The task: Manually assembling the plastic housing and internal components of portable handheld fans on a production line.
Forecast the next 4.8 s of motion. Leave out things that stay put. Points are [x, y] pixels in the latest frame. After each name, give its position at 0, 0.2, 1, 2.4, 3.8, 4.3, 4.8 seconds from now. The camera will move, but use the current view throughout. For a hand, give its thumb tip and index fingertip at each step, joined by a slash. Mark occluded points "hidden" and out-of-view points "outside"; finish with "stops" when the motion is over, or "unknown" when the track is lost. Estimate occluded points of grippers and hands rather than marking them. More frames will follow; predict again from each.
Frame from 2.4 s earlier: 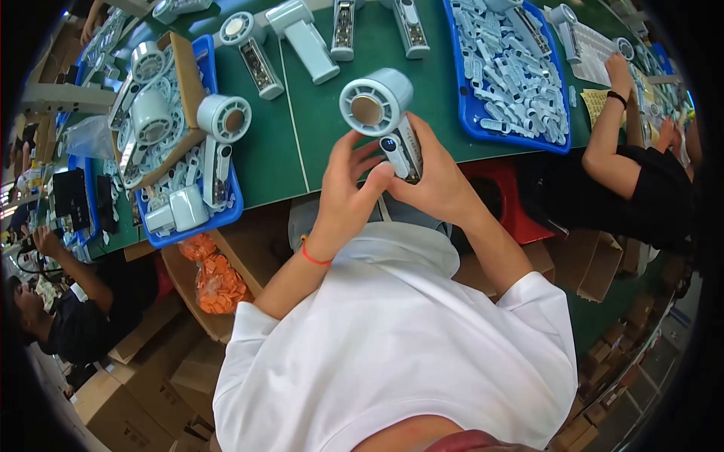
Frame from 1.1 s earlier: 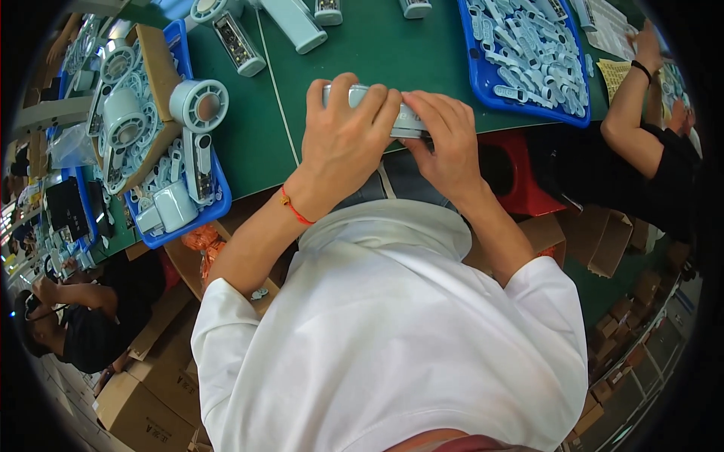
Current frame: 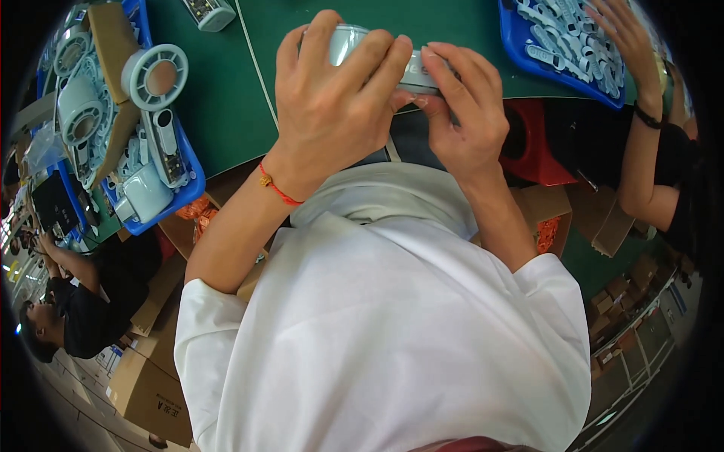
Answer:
light blue handheld fan: [379, 59] [382, 58] [389, 21] [355, 116] [356, 23] [455, 52] [485, 125]
left hand: [404, 84]/[403, 45] [402, 82]/[405, 42] [422, 109]/[372, 22] [373, 153]/[353, 111] [381, 79]/[332, 23] [314, 92]/[295, 72] [299, 80]/[299, 80]
right hand: [425, 88]/[426, 55] [428, 91]/[434, 57] [422, 70]/[393, 24] [479, 182]/[485, 185] outside [375, 67]/[381, 40] [373, 102]/[381, 79]

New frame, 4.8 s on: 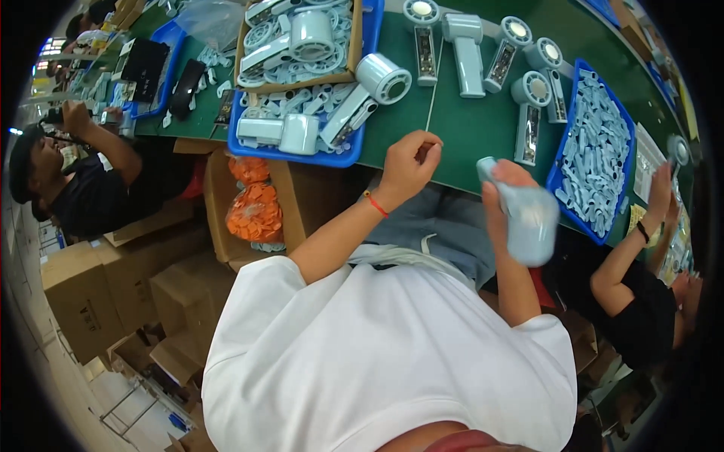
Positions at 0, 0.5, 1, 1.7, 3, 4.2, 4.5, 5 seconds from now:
light blue handheld fan: [520, 215] [451, 162] [472, 146] [480, 146] [448, 164] [444, 158] [450, 139] [450, 139]
light blue handheld fan: hidden hidden hidden hidden hidden outside outside [492, 56]
left hand: [438, 145]/[436, 144] [452, 187]/[468, 163] [466, 167]/[447, 124] [469, 195]/[471, 133] [456, 186]/[466, 158] [436, 178]/[445, 151] [444, 150]/[461, 118] outside
right hand: [473, 180]/[485, 171] [465, 192]/[472, 147] [471, 192]/[479, 158] [481, 174]/[480, 152] [474, 188]/[477, 162] [548, 7]/outside [526, 5]/outside [514, 47]/[485, 24]

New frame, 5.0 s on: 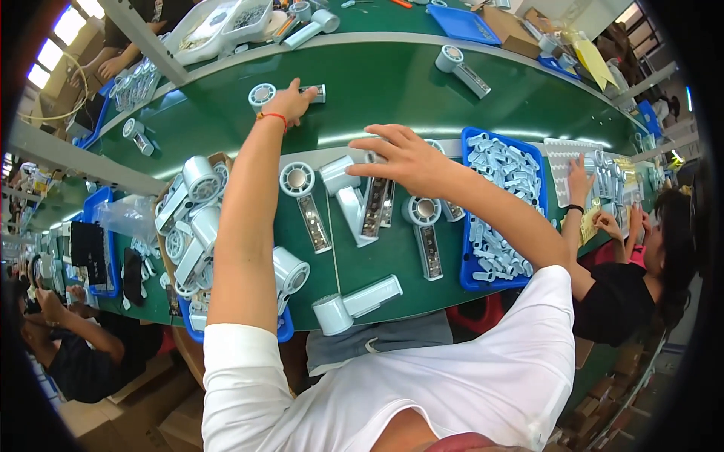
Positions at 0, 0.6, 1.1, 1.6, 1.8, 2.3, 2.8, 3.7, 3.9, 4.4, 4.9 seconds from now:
light blue handheld fan: [353, 305] [353, 305] [353, 305] [362, 299] [360, 305] [402, 313] [391, 308] [385, 316] [382, 315] [353, 314] [353, 308]
light blue handheld fan: [283, 96] [256, 133] [274, 200] [282, 216] stops
light blue handheld fan: [460, 70] [469, 78] [477, 103] [416, 265] [413, 260] [415, 268] [416, 276] stops
left hand: [317, 89]/[298, 78] [282, 146]/[274, 142] [304, 209]/[289, 198] [370, 306]/[370, 284] [354, 304]/[363, 287] [395, 341]/[386, 303] [385, 327]/[388, 301] [393, 343]/[387, 308] [390, 344]/[385, 306] [367, 323]/[366, 300] [363, 314]/[365, 291]
right hand: [397, 166]/[361, 163] [473, 89]/[487, 76] [492, 94]/[480, 98] [410, 277]/[430, 234] [408, 269]/[426, 240] [437, 313]/[391, 317] [423, 310]/[381, 315] [405, 302]/[390, 345] [404, 304]/[379, 342] [376, 315]/[375, 291] [378, 311]/[376, 294]

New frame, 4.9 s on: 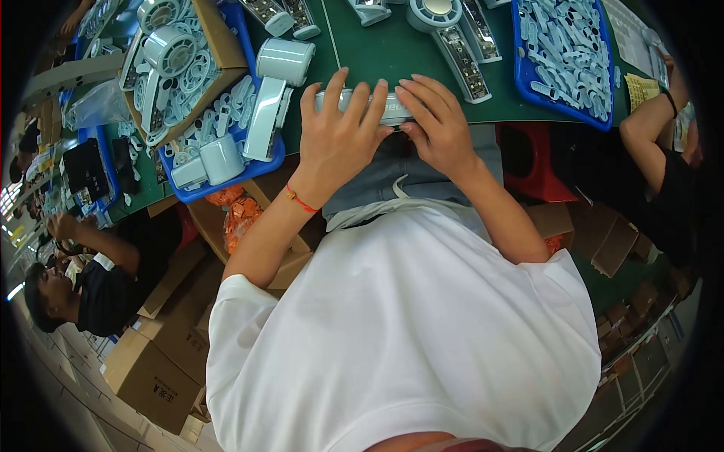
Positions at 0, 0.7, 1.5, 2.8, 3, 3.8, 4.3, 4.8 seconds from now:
light blue handheld fan: [364, 107] [360, 111] [365, 109] [388, 80] [394, 70] [440, 112] [471, 159] [347, 97]
left hand: [382, 126]/[381, 88] [391, 123]/[376, 92] [379, 133]/[378, 91] [385, 144]/[326, 88] [424, 143]/[374, 72] [377, 118]/[361, 93] [378, 113]/[382, 110] [374, 119]/[373, 106]
right hand: [403, 122]/[398, 91] [397, 121]/[401, 94] [403, 129]/[387, 91] [401, 120]/[396, 72] [409, 105]/[398, 73] [394, 112]/[395, 86] [419, 135]/[421, 119] outside

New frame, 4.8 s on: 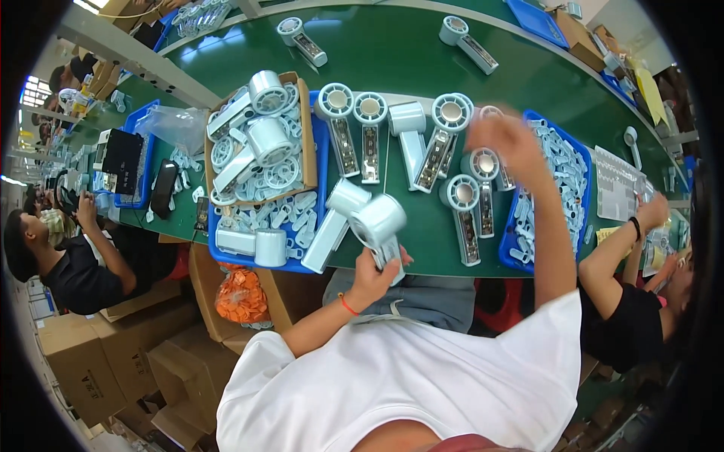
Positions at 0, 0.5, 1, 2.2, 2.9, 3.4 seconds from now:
light blue handheld fan: [382, 234] [412, 239] [378, 238] [411, 240] [418, 246] [428, 252]
light blue handheld fan: [466, 43] [493, 55] [398, 140] [400, 166] stops
left hand: [396, 259]/[397, 246] [415, 268]/[411, 249] [403, 279]/[383, 238] [423, 288]/[410, 245] [394, 274]/[408, 250] [429, 276]/[401, 264]
right hand: [479, 143]/[467, 128] [486, 46]/[496, 48] [387, 149]/[421, 121] [435, 267]/[412, 238] [435, 280]/[422, 240] [441, 272]/[429, 242]

